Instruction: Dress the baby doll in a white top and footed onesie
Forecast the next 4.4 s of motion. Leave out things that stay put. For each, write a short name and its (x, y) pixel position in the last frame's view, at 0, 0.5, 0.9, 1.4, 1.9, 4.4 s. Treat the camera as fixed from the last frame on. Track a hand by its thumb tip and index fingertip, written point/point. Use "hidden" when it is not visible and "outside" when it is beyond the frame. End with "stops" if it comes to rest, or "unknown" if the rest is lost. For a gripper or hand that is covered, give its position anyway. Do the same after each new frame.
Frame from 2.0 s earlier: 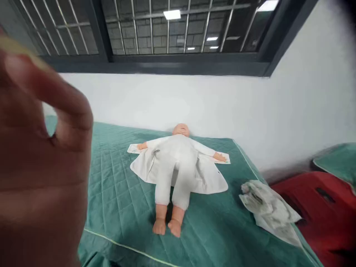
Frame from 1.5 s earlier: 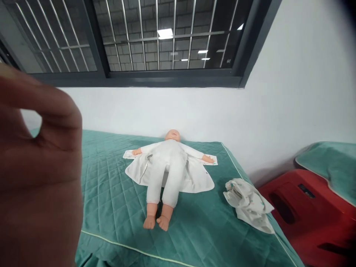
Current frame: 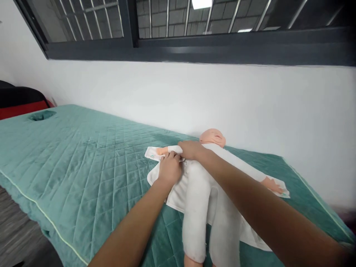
baby doll with white cloth body: (210, 169) (226, 180) (230, 180) (229, 180) (229, 181) (208, 178)
white printed long-sleeved baby top: (203, 182) (203, 185) (207, 185) (206, 185) (206, 186) (221, 178)
left hand: (181, 161)/(181, 159) (173, 152)/(174, 155) (169, 154)/(172, 157) (168, 151)/(171, 153) (171, 154)/(174, 157) (218, 163)/(212, 162)
right hand: (180, 154)/(181, 151) (190, 154)/(191, 148) (192, 157)/(192, 152) (193, 158)/(195, 155) (193, 160)/(196, 158) (224, 168)/(229, 158)

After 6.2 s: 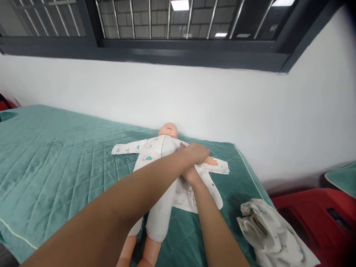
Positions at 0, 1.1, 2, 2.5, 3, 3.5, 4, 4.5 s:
white printed long-sleeved baby top: (175, 169) (181, 174) (181, 167) (173, 161) (163, 160) (165, 159) (162, 159) (162, 162)
left hand: (200, 159)/(205, 156) (198, 159)/(199, 155) (195, 162)/(194, 159) (179, 146)/(181, 148) (174, 141)/(175, 138) (171, 138)/(175, 138) (171, 137)/(174, 138) (162, 136)/(166, 131)
right hand: (177, 155)/(175, 144) (217, 158)/(220, 161) (218, 139)/(211, 148) (185, 145)/(184, 142) (162, 158)/(159, 154) (162, 167)/(174, 173) (161, 158)/(172, 167) (163, 153)/(166, 157)

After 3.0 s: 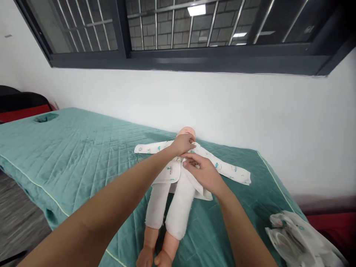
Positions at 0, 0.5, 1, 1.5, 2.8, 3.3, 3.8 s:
left hand: (194, 145)/(195, 143) (191, 142)/(195, 142) (191, 141)/(194, 142) (182, 140)/(186, 135) (151, 183)/(154, 183) (145, 184)/(147, 184) (159, 157)/(165, 158)
right hand: (186, 161)/(182, 156) (184, 170)/(197, 176) (184, 160)/(196, 170) (187, 156)/(189, 160) (199, 196)/(197, 187) (206, 203)/(202, 196) (201, 164)/(195, 163)

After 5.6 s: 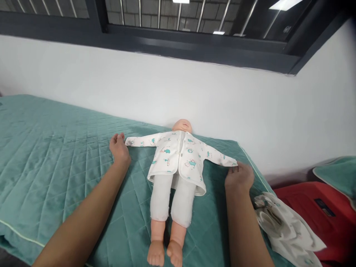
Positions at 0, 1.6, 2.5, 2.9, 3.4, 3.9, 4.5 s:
white printed long-sleeved baby top: (179, 154) (178, 164) (173, 167) stops
white printed baby pants: (285, 228) hidden (271, 245) (255, 243) hidden hidden hidden
left hand: (122, 135)/(120, 132) (137, 161)/(134, 156) (147, 188)/(150, 183) (157, 203)/(165, 195) unknown

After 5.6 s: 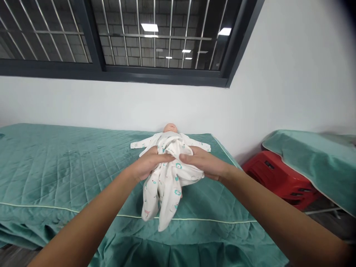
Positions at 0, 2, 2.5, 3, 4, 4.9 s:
white printed baby pants: (169, 172) (169, 200) (170, 205) (169, 198) (172, 176) (167, 171)
left hand: (177, 156)/(181, 151) (174, 186)/(174, 188) (180, 191)/(183, 189) (182, 181)/(184, 182) (185, 151)/(180, 155) (167, 150)/(169, 152)
right hand: (180, 152)/(171, 153) (180, 186)/(176, 184) (181, 188)/(178, 188) (185, 181)/(183, 175) (188, 159)/(186, 154) (169, 154)/(170, 155)

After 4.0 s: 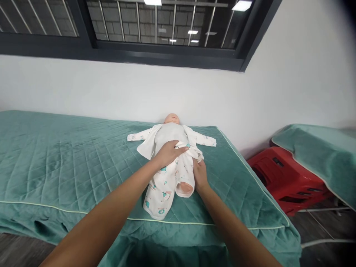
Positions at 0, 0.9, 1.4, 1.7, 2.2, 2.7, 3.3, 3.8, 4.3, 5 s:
white printed baby pants: (172, 175) (167, 170) (167, 168) (166, 169) (165, 169) (169, 167) (171, 168) (169, 167) (172, 175) (168, 195)
left hand: (189, 147)/(183, 151) (168, 146)/(169, 147) (168, 149)/(166, 149) (168, 148)/(166, 148) (165, 146)/(163, 148) (166, 156)/(166, 152) (166, 156)/(169, 150) (162, 151)/(164, 153) (164, 164)/(171, 165) (154, 203)/(153, 196)
right hand: (192, 156)/(189, 150) (170, 150)/(171, 151) (172, 143)/(171, 147) (174, 146)/(172, 146) (165, 153)/(164, 151) (171, 150)/(168, 149) (170, 149)/(170, 149) (164, 157)/(162, 157) (168, 164)/(170, 164) (166, 183)/(169, 179)

